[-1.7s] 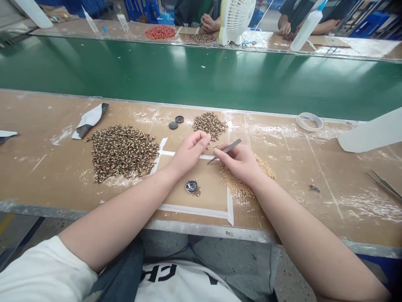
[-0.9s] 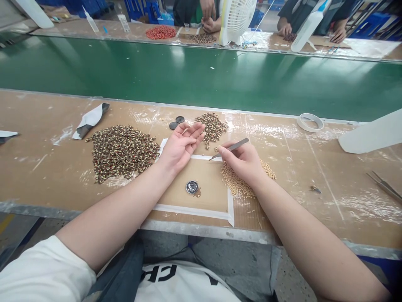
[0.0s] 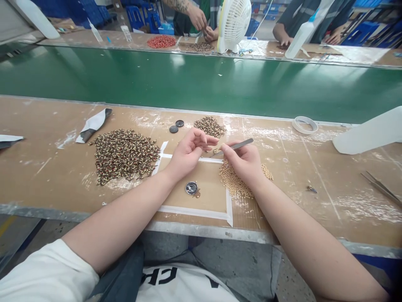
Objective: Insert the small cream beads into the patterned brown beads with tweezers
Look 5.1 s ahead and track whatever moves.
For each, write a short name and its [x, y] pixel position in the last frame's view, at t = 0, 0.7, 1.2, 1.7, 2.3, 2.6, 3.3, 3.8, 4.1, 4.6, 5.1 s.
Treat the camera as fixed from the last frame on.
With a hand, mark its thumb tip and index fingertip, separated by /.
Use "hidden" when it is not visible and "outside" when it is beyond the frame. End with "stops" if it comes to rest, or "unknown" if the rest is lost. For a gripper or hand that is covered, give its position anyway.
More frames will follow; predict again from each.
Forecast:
metal tweezers: [234, 147] [241, 143] [243, 140] [248, 138] [254, 137] [232, 147] [236, 147] [243, 147] [247, 146] [250, 144] [250, 147]
left hand: [205, 148]/[203, 142] [205, 156]/[204, 149] [211, 143]/[210, 147] [211, 138]/[213, 149] [196, 125]/[206, 133] [188, 122]/[211, 125] [208, 134]/[215, 136] [215, 142]/[208, 154] [213, 141]/[211, 151] [214, 148]/[216, 153] [213, 148]/[216, 154]
right hand: [223, 145]/[221, 153] [234, 139]/[226, 146] [237, 135]/[230, 143] [242, 131]/[233, 141] [246, 133]/[236, 137] [223, 147]/[217, 148] [226, 146]/[221, 149] [236, 144]/[230, 149] [240, 143]/[232, 146] [244, 141]/[234, 144] [241, 146]/[234, 149]

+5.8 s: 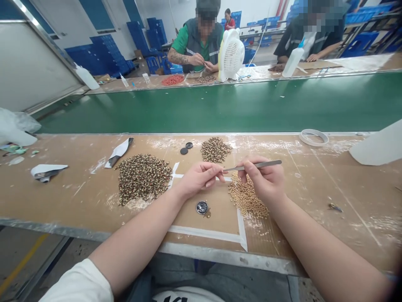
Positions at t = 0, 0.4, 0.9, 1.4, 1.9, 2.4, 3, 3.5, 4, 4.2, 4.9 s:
metal tweezers: [252, 166] [239, 174] [220, 198] [218, 199] [221, 193] [234, 173] [241, 167] [238, 170] [236, 170] [234, 170] [233, 171]
patterned brown bead: hidden hidden hidden hidden hidden hidden [203, 175] [210, 176] stops
left hand: [219, 167]/[226, 173] [174, 162]/[172, 163] [168, 166]/[168, 163] [166, 163]/[166, 162] [169, 177]/[169, 177] [173, 177]/[170, 180] [202, 174]/[200, 172] [211, 177]/[208, 174] stops
right hand: [244, 165]/[238, 171] [232, 172]/[228, 180] [211, 202]/[211, 208] [209, 205]/[209, 210] [212, 196]/[213, 202] [231, 168]/[226, 174] [236, 163]/[230, 168] [229, 166]/[224, 171] [228, 167]/[224, 171] [228, 168]/[223, 171] [225, 169]/[222, 173]

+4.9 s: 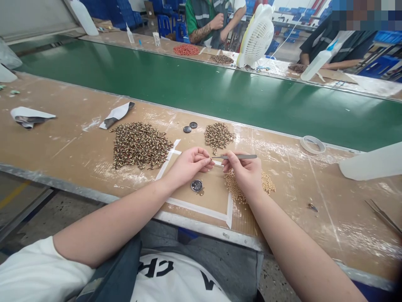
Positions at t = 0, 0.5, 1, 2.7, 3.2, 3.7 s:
metal tweezers: [235, 157] [235, 159] [267, 148] [343, 248] stops
right hand: [228, 153]/[223, 157] [227, 154]/[222, 158] [269, 142]/[255, 141] outside/[234, 254] unknown

